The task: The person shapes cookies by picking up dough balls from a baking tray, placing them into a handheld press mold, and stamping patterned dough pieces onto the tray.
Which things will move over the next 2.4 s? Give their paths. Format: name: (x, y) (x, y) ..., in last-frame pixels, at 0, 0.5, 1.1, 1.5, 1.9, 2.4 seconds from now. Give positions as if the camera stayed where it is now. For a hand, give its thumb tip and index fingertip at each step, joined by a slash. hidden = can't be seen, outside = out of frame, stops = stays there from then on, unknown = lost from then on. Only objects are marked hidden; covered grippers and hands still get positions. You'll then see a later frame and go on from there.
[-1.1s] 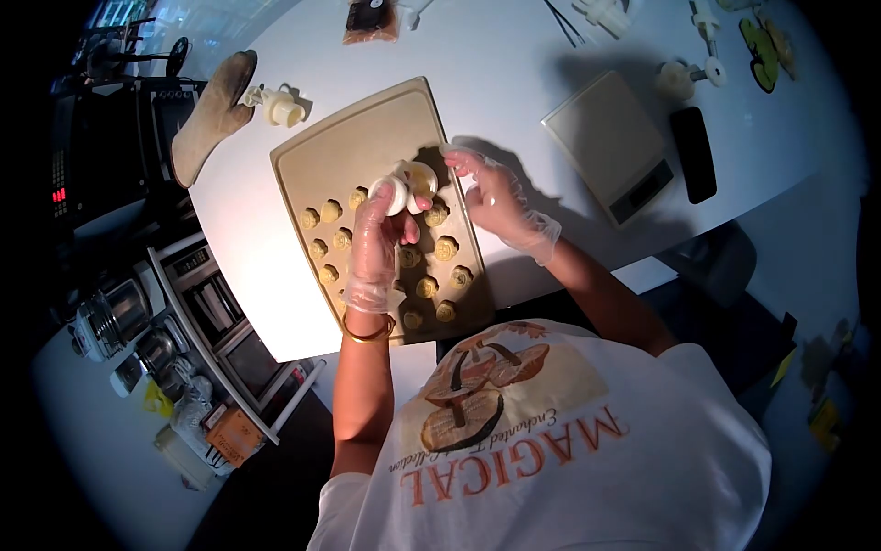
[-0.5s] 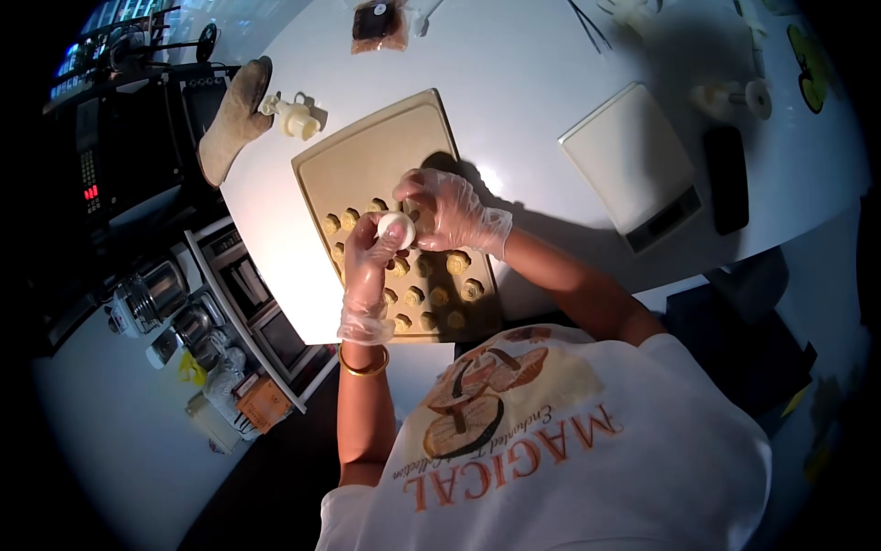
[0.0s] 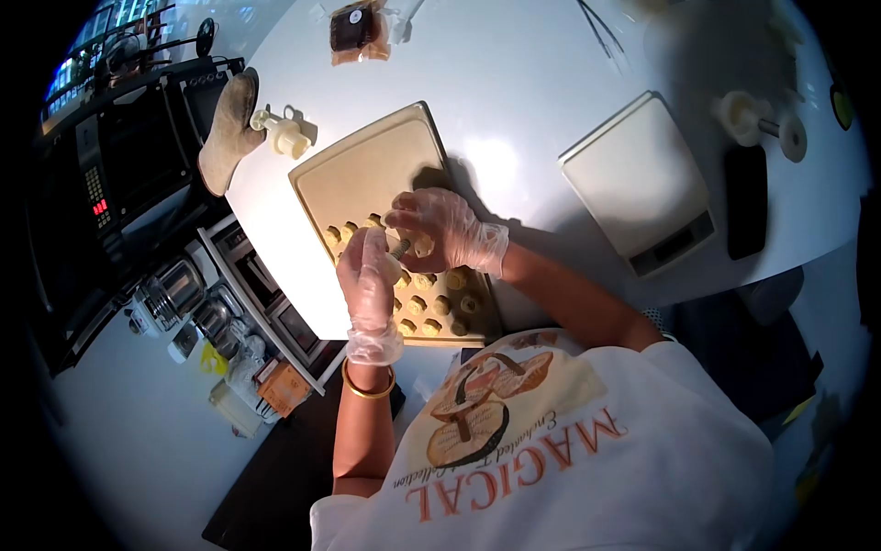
left hand: (375, 230)/(387, 239) (385, 227)/(400, 240) (383, 226)/(401, 229) (367, 262)/(375, 238) (377, 259)/(397, 236) (385, 255)/(403, 228)
right hand: (405, 254)/(392, 222) (404, 254)/(390, 221) (400, 256)/(388, 223) (418, 266)/(394, 204) (444, 253)/(430, 202) (458, 241)/(433, 204)

